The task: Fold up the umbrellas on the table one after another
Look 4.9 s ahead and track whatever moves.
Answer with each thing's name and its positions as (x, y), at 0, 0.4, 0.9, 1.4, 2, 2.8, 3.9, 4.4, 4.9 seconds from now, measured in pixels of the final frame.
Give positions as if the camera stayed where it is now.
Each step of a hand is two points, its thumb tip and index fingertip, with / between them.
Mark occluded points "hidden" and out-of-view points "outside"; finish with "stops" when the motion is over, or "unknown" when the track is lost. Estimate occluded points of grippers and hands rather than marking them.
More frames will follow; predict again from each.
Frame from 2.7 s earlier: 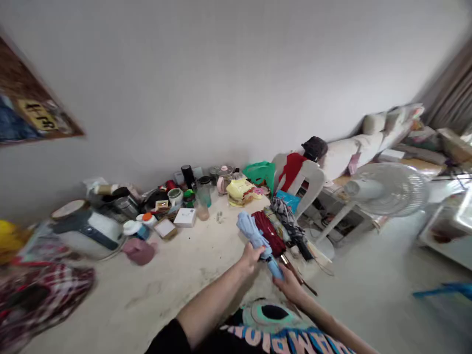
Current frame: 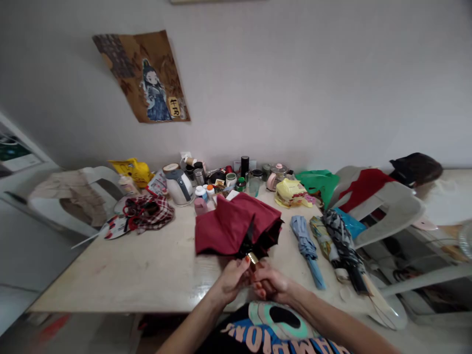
dark red umbrella: (237, 228) (195, 244) (169, 255) (183, 265) stops
light blue umbrella: (305, 246) (305, 246) (300, 237) (297, 237) (274, 213) (269, 208) hidden (168, 241) (193, 247)
camouflage umbrella: (344, 246) (344, 246) (344, 246) (344, 246) (344, 246) (344, 246) (340, 237) (340, 240) (302, 220)
left hand: (250, 259)/(253, 269) (200, 275)/(195, 279) (154, 287)/(156, 284) (205, 260)/(206, 260) (269, 225)/(266, 232) (287, 241)/(295, 240) unknown
right hand: (255, 278)/(255, 277) (241, 290)/(238, 285) (302, 252)/(310, 252) (300, 258)/(302, 262) (285, 253)/(287, 249) (277, 253)/(279, 255) (346, 260)/(347, 262) (344, 268)/(347, 268) (311, 266)/(315, 267)

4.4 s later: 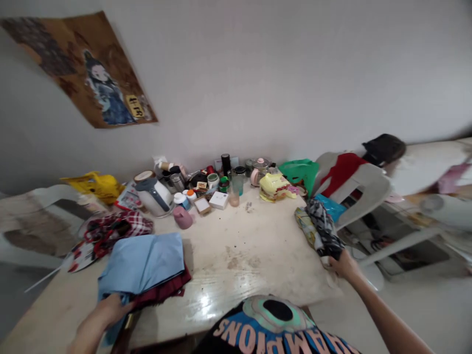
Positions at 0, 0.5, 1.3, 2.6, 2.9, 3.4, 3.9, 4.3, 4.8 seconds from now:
light blue umbrella: (142, 265) (124, 309) (124, 309) (124, 309) (124, 309) (124, 309) (124, 309) (124, 309) hidden
camouflage umbrella: (324, 228) (286, 217) (249, 222) (186, 223) (150, 254) (157, 261) stops
yellow and green patterned umbrella: (308, 231) (308, 231) (308, 231) (308, 231) (308, 231) (311, 231) (295, 214) (281, 226) (277, 229)
left hand: (132, 299)/(121, 306) (246, 258)/(247, 250) (264, 244)/(272, 243) (172, 271)/(176, 271) (148, 292)/(144, 303) (160, 308)/(148, 319) (252, 256)/(251, 253) (280, 227)/(272, 230) (278, 230)/(271, 241)
right hand: (330, 255)/(333, 254) (299, 263)/(303, 262) (289, 263)/(288, 259) (316, 258)/(318, 260) (321, 256)/(329, 253) (320, 259)/(323, 255) (315, 266)/(305, 259) (295, 275)/(297, 271) (289, 269)/(291, 259)

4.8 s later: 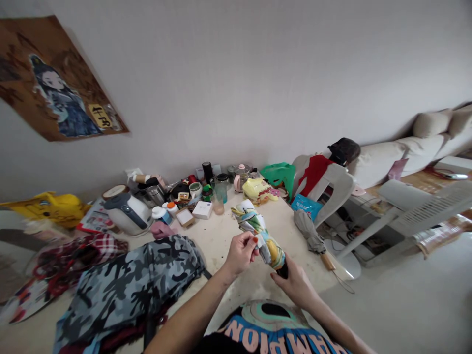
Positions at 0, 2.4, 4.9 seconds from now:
yellow and green patterned umbrella: (259, 234) hidden (101, 294)
left hand: (259, 235)/(254, 248) (226, 285)/(228, 285) (127, 331)/(123, 337)

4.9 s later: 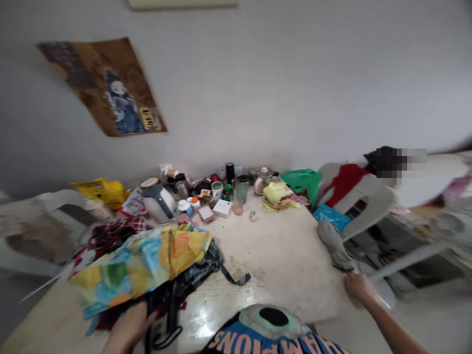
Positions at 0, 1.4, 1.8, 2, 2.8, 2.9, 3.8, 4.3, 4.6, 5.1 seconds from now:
yellow and green patterned umbrella: (144, 264) (193, 244) stops
gray umbrella with black lining and wooden handle: (335, 247) (280, 259) (313, 217) (332, 234) (333, 236) (326, 235) (291, 264) (289, 262) (284, 264) (287, 258)
left hand: (159, 301)/(155, 305) (294, 238)/(289, 256) (244, 207)/(248, 207) (234, 220)/(235, 223) (253, 244)/(253, 246) (261, 249)/(262, 252) (290, 240)/(295, 239) (284, 256)/(286, 234) (297, 256)/(289, 232) (294, 249)/(293, 227)
right hand: (348, 279)/(357, 286) (311, 282)/(305, 276) (322, 257)/(331, 263) (349, 248)/(368, 260) (365, 237)/(379, 249) (351, 240)/(363, 250) (315, 233)/(316, 243) (326, 253)/(324, 241) (335, 261)/(338, 252) (310, 257)/(309, 235)

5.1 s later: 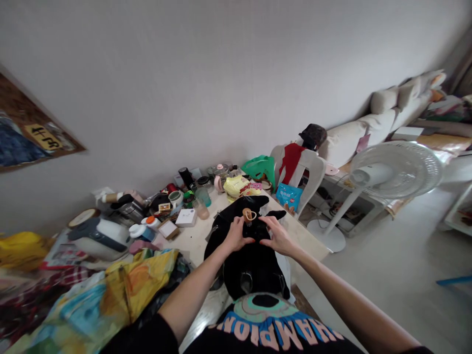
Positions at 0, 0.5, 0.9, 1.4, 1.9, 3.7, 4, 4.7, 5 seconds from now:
gray umbrella with black lining and wooden handle: (249, 246) (253, 243) (252, 251) (256, 251) (294, 180) (300, 185) (289, 195) (257, 225) (275, 195)
left hand: (251, 237)/(247, 217) (239, 238)/(232, 216) (241, 235)/(245, 233) (258, 257)/(262, 247) (262, 253)/(267, 243) (293, 215)/(290, 213) (305, 234)/(301, 231) (277, 231)/(276, 228) (280, 232)/(278, 233)
right hand: (262, 239)/(258, 220) (293, 226)/(290, 217) (265, 231)/(263, 224) (280, 244)/(279, 243) (300, 215)/(305, 208) (278, 235)/(281, 224) unknown

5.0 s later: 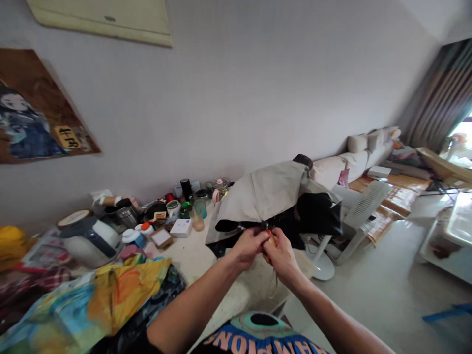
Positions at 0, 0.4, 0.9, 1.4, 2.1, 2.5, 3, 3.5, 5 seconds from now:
gray umbrella with black lining and wooden handle: (271, 204) (281, 208) (275, 196) (288, 207) (264, 204) (267, 209) (256, 212) (249, 204) (239, 213)
left hand: (275, 232)/(273, 236) (271, 222)/(267, 226) (260, 220)/(258, 221) (251, 216)/(254, 227) (236, 214)/(244, 230) (247, 224)/(245, 233) (255, 235)/(249, 238) (252, 235)/(244, 240) (225, 222)/(225, 223)
right hand: (262, 241)/(265, 236) (259, 237)/(261, 234) (281, 225)/(273, 211) (263, 234)/(252, 225) (300, 225)/(304, 210) (269, 231)/(264, 223) (259, 238)/(252, 233) (273, 227)/(281, 210) (301, 243)/(298, 236)

